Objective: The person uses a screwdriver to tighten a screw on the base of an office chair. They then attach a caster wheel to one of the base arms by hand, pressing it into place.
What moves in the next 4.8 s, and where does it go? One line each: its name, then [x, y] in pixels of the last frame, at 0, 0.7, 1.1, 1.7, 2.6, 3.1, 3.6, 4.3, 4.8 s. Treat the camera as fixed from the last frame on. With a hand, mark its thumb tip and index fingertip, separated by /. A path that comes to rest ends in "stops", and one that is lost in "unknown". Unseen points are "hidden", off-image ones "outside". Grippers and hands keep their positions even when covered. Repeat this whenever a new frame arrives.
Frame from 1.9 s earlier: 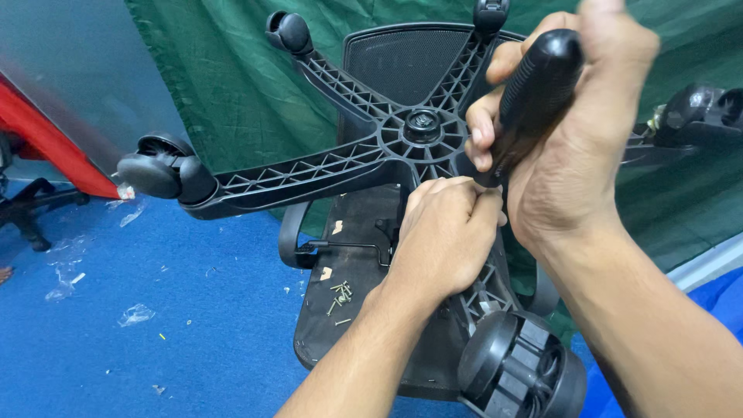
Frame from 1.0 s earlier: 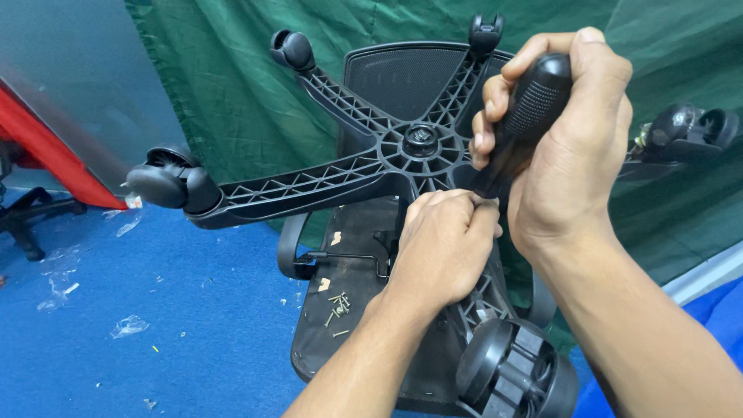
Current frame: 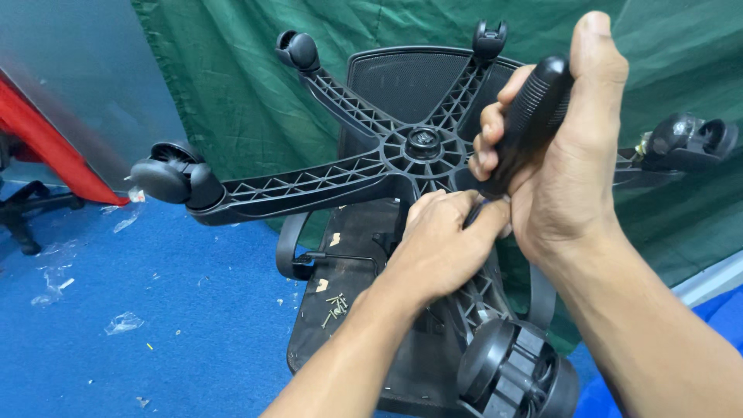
black-handled screwdriver: [520, 139] [518, 119] [488, 136] [484, 141] [500, 141] [492, 142] [493, 148] [491, 142] [495, 138]
left hand: [500, 208]/[489, 229] [441, 129]/[487, 168] [439, 153]/[485, 174] [471, 207]/[475, 219] [487, 188]/[481, 203] [488, 191]/[479, 216] [490, 188]/[482, 208] [488, 184]/[483, 203] [483, 190]/[483, 201]
right hand: [615, 30]/[514, 102] [621, 20]/[525, 95] [571, 39]/[496, 94] [516, 57]/[479, 99] [587, 66]/[510, 108] [562, 93]/[514, 116] [554, 88]/[517, 105] [559, 74]/[518, 103] [578, 89]/[506, 115]

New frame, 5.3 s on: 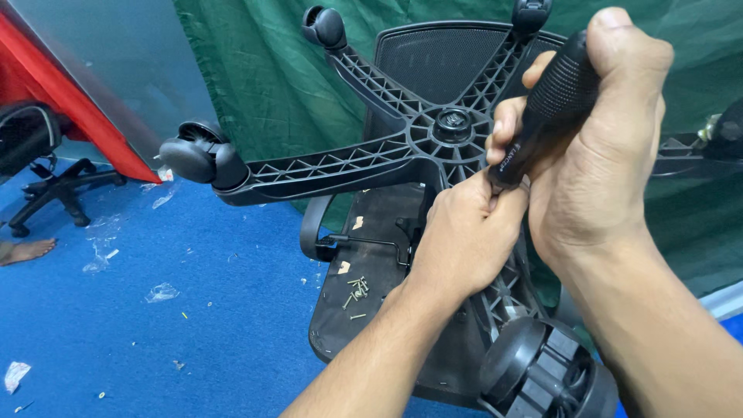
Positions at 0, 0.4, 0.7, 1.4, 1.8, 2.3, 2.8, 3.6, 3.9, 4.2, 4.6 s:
black-handled screwdriver: [541, 125] [542, 124] [542, 120] [547, 118] [534, 111] [525, 118] [529, 119] [543, 123] [535, 115] [543, 119] [536, 115]
right hand: [633, 53]/[549, 98] [637, 39]/[553, 90] [647, 41]/[545, 98] [646, 16]/[544, 102] [643, 22]/[543, 70] [603, 20]/[537, 78] [622, 32]/[524, 92] [666, 18]/[534, 112] [652, 35]/[535, 91] [653, 26]/[540, 96] [633, 25]/[532, 96]

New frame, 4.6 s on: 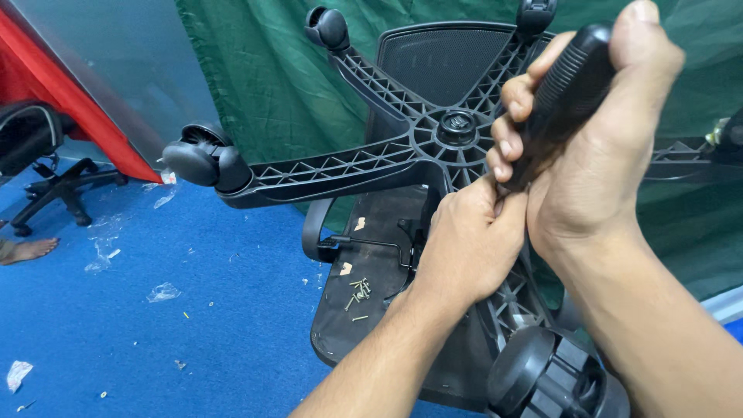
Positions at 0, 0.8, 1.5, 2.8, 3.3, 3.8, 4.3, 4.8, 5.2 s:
black-handled screwdriver: [553, 118] [532, 120] [540, 117] [545, 117] [555, 127] [553, 127] [549, 125] stops
right hand: [657, 29]/[548, 99] [602, 49]/[554, 75] [633, 38]/[545, 82] [656, 50]/[552, 97] [628, 36]/[552, 106] [660, 66]/[556, 111] [665, 54]/[554, 111] [646, 75]/[559, 108] [624, 62]/[561, 93]

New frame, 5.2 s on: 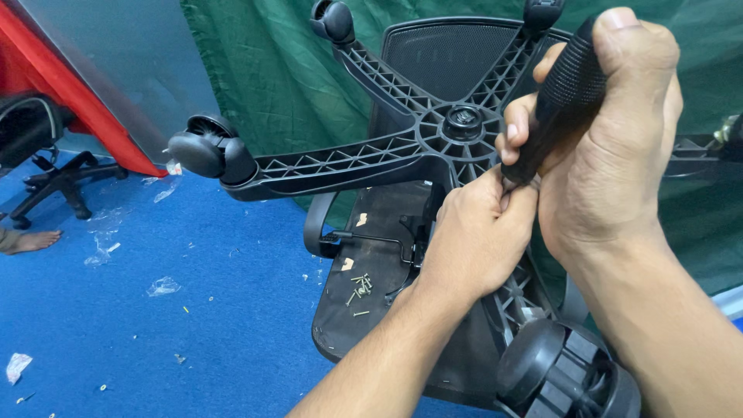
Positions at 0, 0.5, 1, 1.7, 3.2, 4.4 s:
black-handled screwdriver: [551, 116] [556, 117] [557, 120] [565, 117] [567, 117] [601, 87]
left hand: [531, 183]/[526, 198] [532, 179]/[523, 200] [532, 177]/[524, 197] [539, 180]/[527, 200] [528, 181]/[523, 200] [541, 197]/[523, 186]
right hand: [636, 49]/[568, 83] [662, 31]/[579, 69] [660, 43]/[576, 89] [676, 28]/[573, 79] outside/[571, 76] outside/[626, 45]

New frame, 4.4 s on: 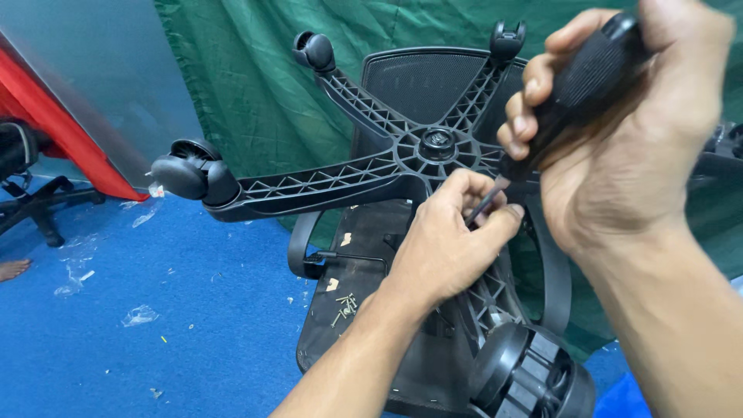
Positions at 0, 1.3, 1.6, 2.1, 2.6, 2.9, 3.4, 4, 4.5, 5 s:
black-handled screwdriver: [554, 120] [528, 157] [523, 162] [522, 156] [523, 150] [515, 148] [518, 145] [512, 147] [518, 145] [519, 152]
left hand: [513, 214]/[497, 205] [516, 205]/[500, 218] [511, 203]/[500, 221] [513, 199]/[501, 221] [518, 197]/[504, 225] [514, 198]/[505, 227] [515, 204]/[496, 196] [464, 223]/[483, 220] [456, 161]/[456, 153] [380, 158]/[354, 174]
right hand: [684, 36]/[571, 85] [611, 68]/[532, 109] [574, 91]/[547, 99] [614, 82]/[532, 115] [601, 78]/[531, 106] [547, 77]/[538, 88] [587, 69]/[533, 83] [557, 62]/[532, 88] [588, 70]/[532, 100] [574, 57]/[528, 104]

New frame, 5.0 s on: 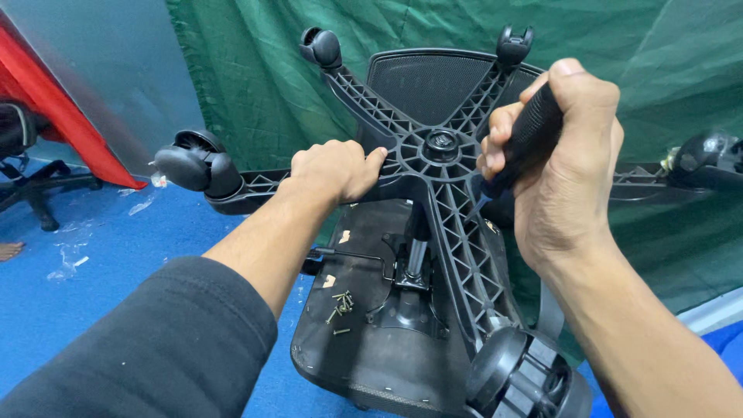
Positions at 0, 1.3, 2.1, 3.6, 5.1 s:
black-handled screwdriver: [521, 149] [511, 127] [506, 116] [509, 122] [514, 125]
left hand: [381, 152]/[354, 167] [506, 155]/[508, 132] [508, 93]/[534, 44] [561, 85]/[554, 35] [569, 70]/[549, 31]
right hand: [580, 56]/[532, 102] [572, 27]/[536, 46] [576, 38]/[531, 22] [493, 125]/[537, 87] [506, 121]/[552, 83]

